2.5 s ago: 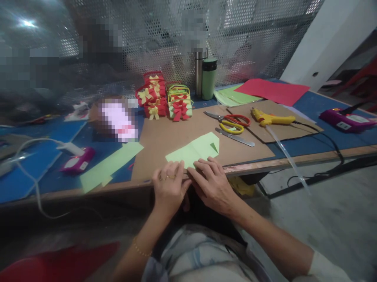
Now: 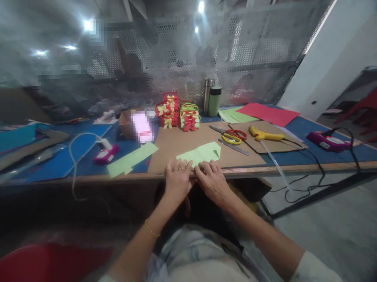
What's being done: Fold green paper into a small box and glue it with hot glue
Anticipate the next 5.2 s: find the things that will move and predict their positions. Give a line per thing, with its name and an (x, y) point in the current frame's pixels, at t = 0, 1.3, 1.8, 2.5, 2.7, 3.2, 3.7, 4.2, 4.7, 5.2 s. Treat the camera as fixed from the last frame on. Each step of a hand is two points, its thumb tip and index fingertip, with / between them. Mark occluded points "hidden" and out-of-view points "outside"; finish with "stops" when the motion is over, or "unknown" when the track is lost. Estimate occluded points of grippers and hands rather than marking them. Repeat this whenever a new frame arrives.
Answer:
left hand: (193, 176)/(193, 162) (176, 163)/(175, 169) (185, 166)/(185, 168) (191, 175)/(187, 167) (191, 174)/(186, 168) (191, 172)/(187, 169) (192, 173)/(189, 166) (195, 180)/(192, 162) (199, 179)/(195, 162) (195, 176)/(192, 160)
right hand: (198, 176)/(193, 168) (196, 178)/(193, 168) (195, 175)/(196, 171) (191, 176)/(190, 170) (193, 176)/(192, 172) (198, 173)/(196, 172) (197, 175)/(196, 172) (206, 172)/(199, 167) (205, 175)/(202, 169) (210, 168)/(213, 164)

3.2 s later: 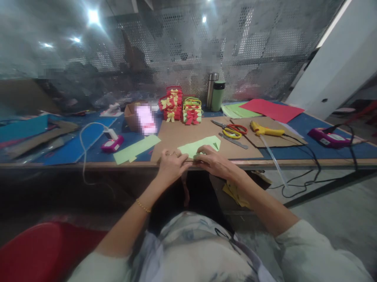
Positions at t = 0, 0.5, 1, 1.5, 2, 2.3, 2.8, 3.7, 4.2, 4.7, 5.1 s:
left hand: (191, 163)/(187, 160) (192, 163)/(189, 157) (195, 170)/(192, 154) (198, 169)/(195, 154) (195, 167)/(192, 152) (197, 167)/(193, 150) (203, 169)/(200, 154) (195, 169)/(193, 153) (198, 169)/(197, 153) (216, 169)/(214, 157) (218, 171)/(214, 156)
right hand: (197, 163)/(195, 163) (196, 165)/(195, 162) (204, 162)/(198, 158) (204, 165)/(201, 159) (209, 159)/(212, 156) (205, 163)/(211, 159) (205, 163)/(209, 158) (208, 167)/(205, 156) (212, 164)/(211, 159) (217, 150)/(215, 154) (212, 148)/(214, 148)

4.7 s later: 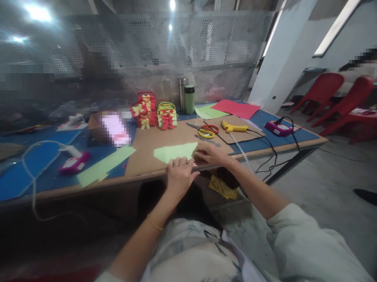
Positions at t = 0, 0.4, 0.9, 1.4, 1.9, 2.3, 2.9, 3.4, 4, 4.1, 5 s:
creased green paper sheet: (176, 152) (175, 153) (177, 152) (177, 153) (177, 154) (177, 155) (176, 154) (175, 156) (177, 157) (177, 157) (164, 156)
left hand: (197, 172)/(193, 161) (199, 173)/(193, 159) (197, 173)/(193, 160) (198, 174)/(193, 160) (198, 182)/(192, 164) (173, 171)/(169, 162) (163, 164)/(163, 158) (165, 165)/(165, 154) (148, 161)/(155, 162) (147, 161)/(154, 162) unknown
right hand: (194, 154)/(194, 158) (191, 152)/(192, 151) (198, 146)/(201, 148) (201, 146)/(202, 148) (185, 161)/(190, 161) (188, 161)/(191, 162) (187, 160)/(190, 162) (183, 151)/(181, 147) (182, 156)/(191, 154) (182, 155)/(190, 154) (173, 146)/(188, 153)

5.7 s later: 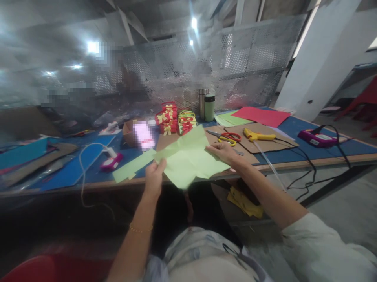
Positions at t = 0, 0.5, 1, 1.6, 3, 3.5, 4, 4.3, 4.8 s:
creased green paper sheet: (190, 157) (190, 161) (191, 165) (195, 192) (199, 163) (201, 165) stops
yellow hot glue gun: (256, 136) (256, 136) (256, 136) (256, 136) hidden (253, 135) (240, 124) (210, 137) (196, 144)
left hand: (168, 159)/(168, 162) (166, 160)/(159, 173) (169, 160)/(169, 164) (185, 167)/(178, 170) (193, 169)/(190, 171) (195, 170)/(189, 173) (195, 170)/(191, 171) (197, 171)/(193, 168) (200, 171)/(194, 166)
right hand: (203, 148)/(213, 156) (205, 149)/(218, 157) (206, 151)/(212, 160) (197, 162)/(198, 157) unknown

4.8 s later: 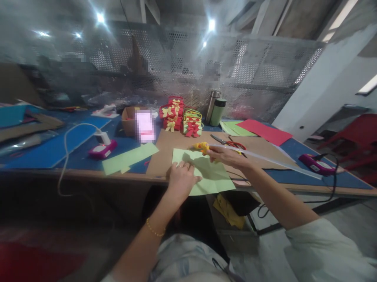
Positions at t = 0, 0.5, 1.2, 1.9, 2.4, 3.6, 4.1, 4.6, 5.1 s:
yellow hot glue gun: (204, 147) (205, 147) (210, 146) (210, 147) (210, 147) (213, 146) (212, 147) (211, 146) (213, 149)
right hand: (204, 151)/(202, 156) (204, 151)/(208, 158) (208, 150)/(212, 157) (208, 150)/(213, 156) (208, 151)/(212, 157) (212, 148)/(216, 156) (212, 151)/(216, 158) (213, 150)/(216, 157) (213, 153)/(218, 159)

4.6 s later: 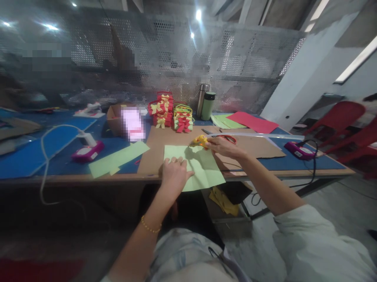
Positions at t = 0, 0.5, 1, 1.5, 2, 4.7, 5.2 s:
creased green paper sheet: (192, 167) (193, 165) (193, 165) (191, 161) (186, 161) (189, 162) (191, 161)
yellow hot glue gun: (201, 141) (204, 144) (205, 143) (204, 144) (213, 140) (256, 142) (256, 142)
left hand: (191, 172)/(185, 164) (189, 169)/(186, 163) (167, 155)/(167, 147) (174, 155)/(156, 142) (167, 154)/(167, 148) (178, 155)/(177, 152) (180, 155)/(178, 152)
right hand: (204, 144)/(208, 151) (204, 148)/(209, 153) (206, 146)/(209, 154) (206, 148)/(208, 154) (215, 143)/(211, 147) unknown

